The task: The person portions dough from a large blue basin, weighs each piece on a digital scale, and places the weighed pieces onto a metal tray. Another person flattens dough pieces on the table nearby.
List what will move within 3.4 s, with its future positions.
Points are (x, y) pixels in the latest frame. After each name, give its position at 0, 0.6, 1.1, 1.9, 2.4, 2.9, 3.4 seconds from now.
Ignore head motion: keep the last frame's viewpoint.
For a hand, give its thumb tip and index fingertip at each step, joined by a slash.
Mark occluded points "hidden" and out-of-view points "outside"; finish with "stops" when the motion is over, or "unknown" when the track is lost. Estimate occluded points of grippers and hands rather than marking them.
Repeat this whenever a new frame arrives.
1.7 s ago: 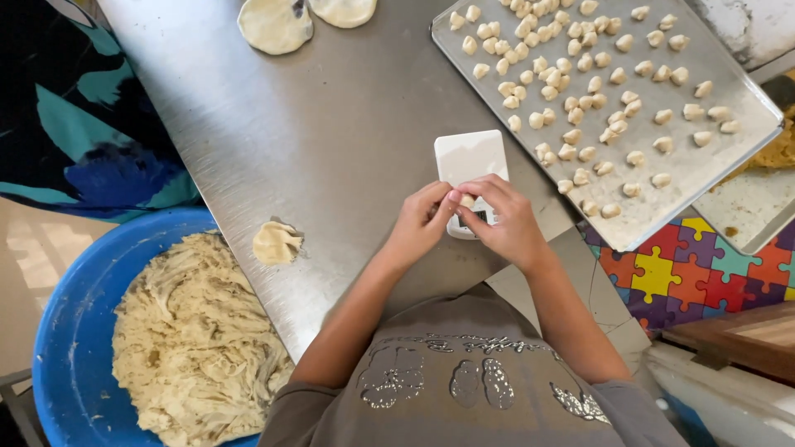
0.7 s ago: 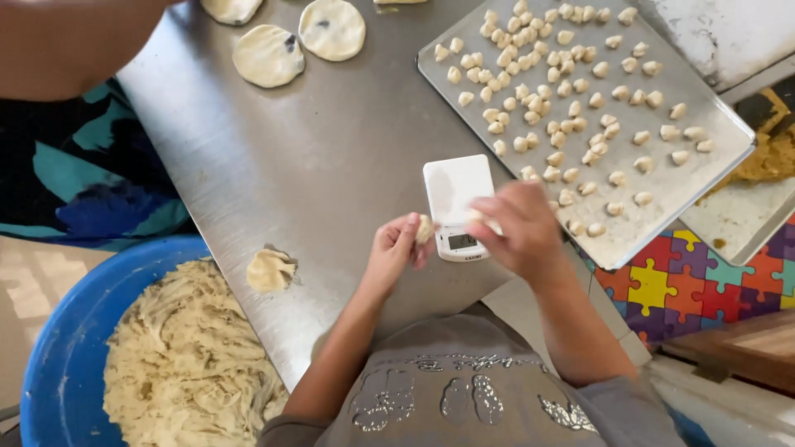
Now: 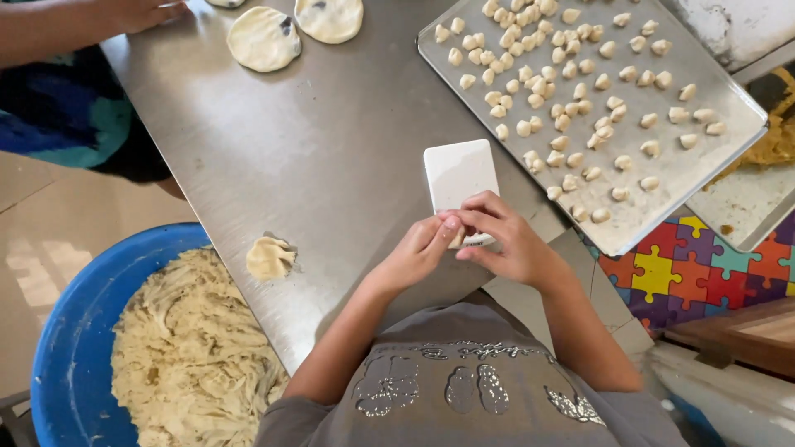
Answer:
hand-sized lump of dough: (456, 236) (444, 232) (458, 254) (446, 258) (438, 271) (463, 249) (489, 226)
small dough piece: hidden hidden (485, 169) (471, 177) (472, 228) (474, 296) hidden
left hand: (457, 217)/(465, 239) (442, 222)/(450, 255) (472, 276)/(462, 262) (447, 238)/(452, 261) (441, 271)/(446, 258) (452, 288)/(448, 306) (482, 220)/(490, 237)
right hand: (456, 244)/(446, 213) (464, 204)/(449, 184) (484, 175)/(494, 154) (467, 187)/(471, 172) (482, 244)/(478, 226) (463, 298)/(462, 292) (666, 83)/(660, 77)

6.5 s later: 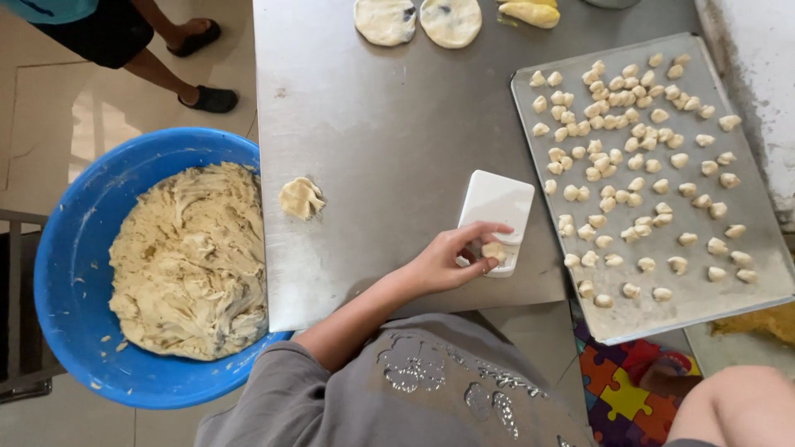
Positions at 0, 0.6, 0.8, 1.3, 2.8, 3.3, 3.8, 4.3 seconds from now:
hand-sized lump of dough: (493, 252) (458, 267) (459, 270) (458, 290) hidden (437, 272) (490, 280) (509, 295)
left hand: (495, 262)/(506, 228) (461, 260)/(469, 273) (454, 259)/(467, 272) (458, 315)/(451, 302) (446, 280)/(450, 263) (431, 257)/(442, 276) (498, 292)/(498, 268) (493, 290)/(502, 301)
right hand: (758, 438)/(753, 409) (450, 279)/(447, 250) (443, 276)/(449, 255) (495, 226)/(507, 220) (516, 236)/(517, 217) (509, 213)/(518, 206) (608, 210)/(623, 204) (497, 302)/(494, 288)

